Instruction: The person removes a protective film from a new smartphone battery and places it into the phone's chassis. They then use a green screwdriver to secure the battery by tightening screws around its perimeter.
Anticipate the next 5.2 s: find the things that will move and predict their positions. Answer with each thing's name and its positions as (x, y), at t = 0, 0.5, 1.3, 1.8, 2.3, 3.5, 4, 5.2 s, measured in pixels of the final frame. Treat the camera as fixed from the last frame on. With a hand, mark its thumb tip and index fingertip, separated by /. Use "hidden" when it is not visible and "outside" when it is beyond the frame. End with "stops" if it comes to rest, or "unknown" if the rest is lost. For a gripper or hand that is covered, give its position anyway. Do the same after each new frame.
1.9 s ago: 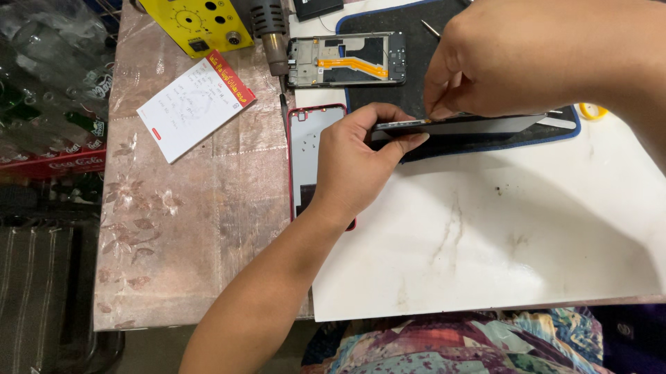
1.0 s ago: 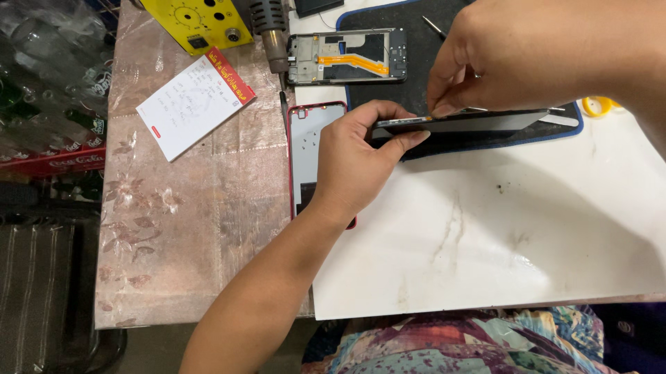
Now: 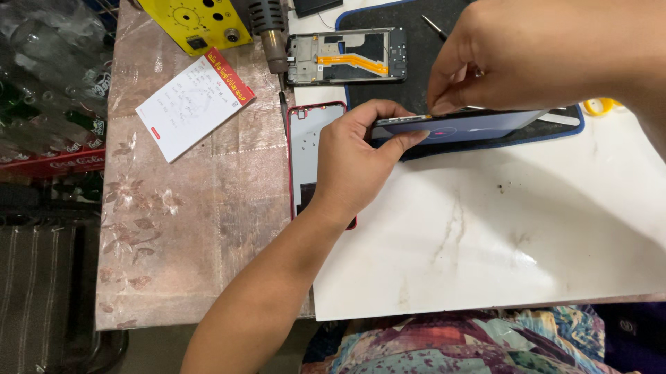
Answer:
opened smartphone with white Oppo battery: (458, 126) (455, 127) (457, 126) (494, 134) (490, 137) (469, 124) (468, 128) (487, 135)
left hand: (422, 135)/(410, 121) (421, 137)/(405, 122) (419, 140)/(409, 129) (434, 163)/(423, 170) (435, 165)/(421, 179) (423, 139)/(415, 118) (429, 146)/(420, 129) (436, 156)/(432, 137)
right hand: (449, 110)/(443, 97) (493, 149)/(470, 102) (498, 143)/(488, 113) (529, 134)/(539, 112) (516, 141)/(520, 130) (492, 131)/(490, 111) (491, 140)/(485, 119) (496, 141)/(497, 143)

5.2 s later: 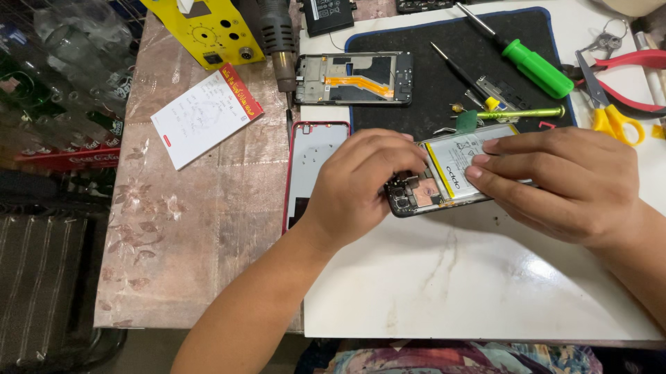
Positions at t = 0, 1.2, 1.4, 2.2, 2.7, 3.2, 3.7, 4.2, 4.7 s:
opened smartphone with white Oppo battery: (468, 166) (465, 169) (467, 166) (461, 169) (459, 161) (455, 158) (452, 156) stops
left hand: (421, 182)/(415, 165) (421, 178)/(410, 148) (428, 188)/(420, 157) (430, 185)/(418, 168) (427, 173)/(415, 155) (426, 169)/(415, 153) (428, 168)/(414, 153) stops
right hand: (477, 172)/(477, 175) (478, 175)/(467, 168) (482, 174)/(468, 164) (481, 168)/(468, 152) (470, 170)/(465, 154) (480, 164)/(451, 158) (477, 163)/(449, 156) (482, 159)/(453, 154) (483, 158)/(453, 153)

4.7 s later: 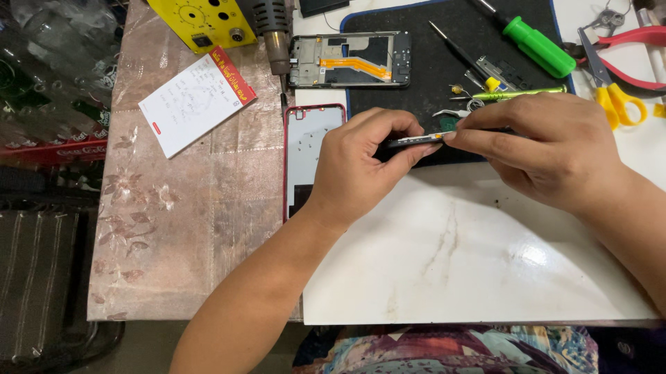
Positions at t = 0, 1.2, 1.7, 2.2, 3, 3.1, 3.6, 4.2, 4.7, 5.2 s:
opened smartphone with white Oppo battery: (458, 136) (458, 137) (457, 137) (457, 137) (463, 129) (464, 125) (459, 116) (461, 119) (468, 122) (441, 112)
slim metallic lime-green screwdriver: (515, 93) (515, 93) (515, 93) (515, 93) (515, 93) (515, 93) (515, 93) (515, 93) (515, 93) (511, 74)
bunch of metal tweezers: (462, 114) (462, 114) (462, 114) (462, 114) hidden hidden hidden hidden hidden (518, 114)
left hand: (429, 149)/(416, 132) (428, 148)/(416, 134) (429, 149)/(417, 132) (429, 148)/(416, 132) (418, 144)/(411, 125) (416, 142)/(410, 123) (415, 141)/(409, 125) (413, 142)/(407, 129) (426, 151)/(422, 124) (412, 141)/(407, 117)
right hand: (485, 142)/(456, 136) (490, 142)/(456, 137) (488, 142)/(456, 137) (488, 142)/(456, 137) (483, 129)/(482, 93) (493, 123)/(493, 86) (496, 117)/(500, 97) (493, 137)/(488, 106) (513, 127)/(507, 110) (507, 136)/(501, 96)

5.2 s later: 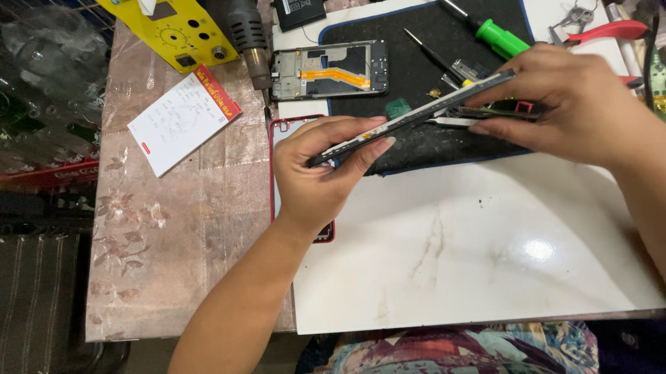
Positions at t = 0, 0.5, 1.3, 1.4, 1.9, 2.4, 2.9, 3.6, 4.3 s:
opened smartphone with white Oppo battery: (412, 118) (415, 134) (439, 195) (433, 196) (422, 213) (398, 209) (396, 204) (399, 205) (403, 206)
thin black screwdriver with yellow cap: (438, 59) (447, 46) stops
slim metallic lime-green screwdriver: (476, 77) (478, 64) (504, 77) stops
bunch of metal tweezers: (484, 116) (478, 76) (497, 91) stops
left hand: (388, 147)/(379, 125) (386, 153)/(384, 130) (417, 204)/(431, 211) (420, 204)/(435, 207) (386, 172)/(385, 141) (391, 211)/(390, 194) (386, 203)/(385, 192) (390, 206)/(390, 177) (386, 255)/(391, 173)
right hand: (483, 137)/(474, 99) (493, 101)/(480, 84) (471, 178)/(447, 145) (470, 175)/(450, 154) (449, 197)/(433, 177) (464, 172)/(441, 155) (519, 223)/(474, 212) (541, 212)/(492, 200) (548, 206)/(496, 194)

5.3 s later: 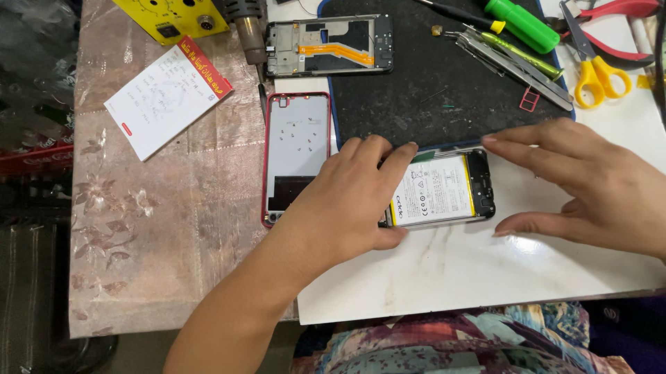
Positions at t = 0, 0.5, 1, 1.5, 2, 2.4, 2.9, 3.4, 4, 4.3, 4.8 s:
left hand: (401, 241)/(408, 146) (399, 242)/(413, 148) (390, 212)/(404, 148) (373, 168)/(374, 162) (368, 170)/(367, 165) (368, 168)/(367, 166) (366, 170)/(366, 166) (370, 171)/(365, 167) (369, 175)/(364, 169) (369, 165)/(369, 161) (387, 172)/(391, 145)
right hand: (506, 228)/(490, 142) (491, 228)/(475, 157) (487, 235)/(462, 187) (431, 233)/(404, 196) (415, 204)/(389, 175) (418, 203)/(394, 177) (407, 192)/(390, 176) (416, 209)/(386, 190) (417, 203)/(406, 190) (489, 182)/(480, 155) (456, 214)/(447, 196)

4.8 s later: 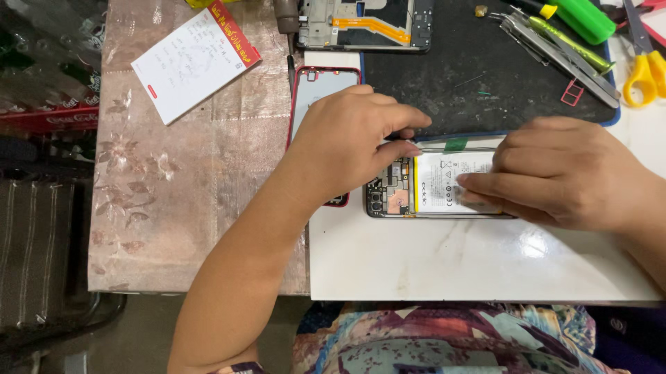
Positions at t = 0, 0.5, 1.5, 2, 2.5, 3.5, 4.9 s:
left hand: (414, 152)/(422, 124) (426, 174)/(425, 133) (433, 175)/(444, 163) (450, 235)/(446, 161) (446, 232)/(459, 148) (446, 233)/(464, 151) (443, 233)/(460, 158)
right hand: (481, 202)/(475, 183) (551, 109)/(531, 100) (642, 59)/(642, 56) outside outside/(659, 46) outside (599, 63)/(610, 30)

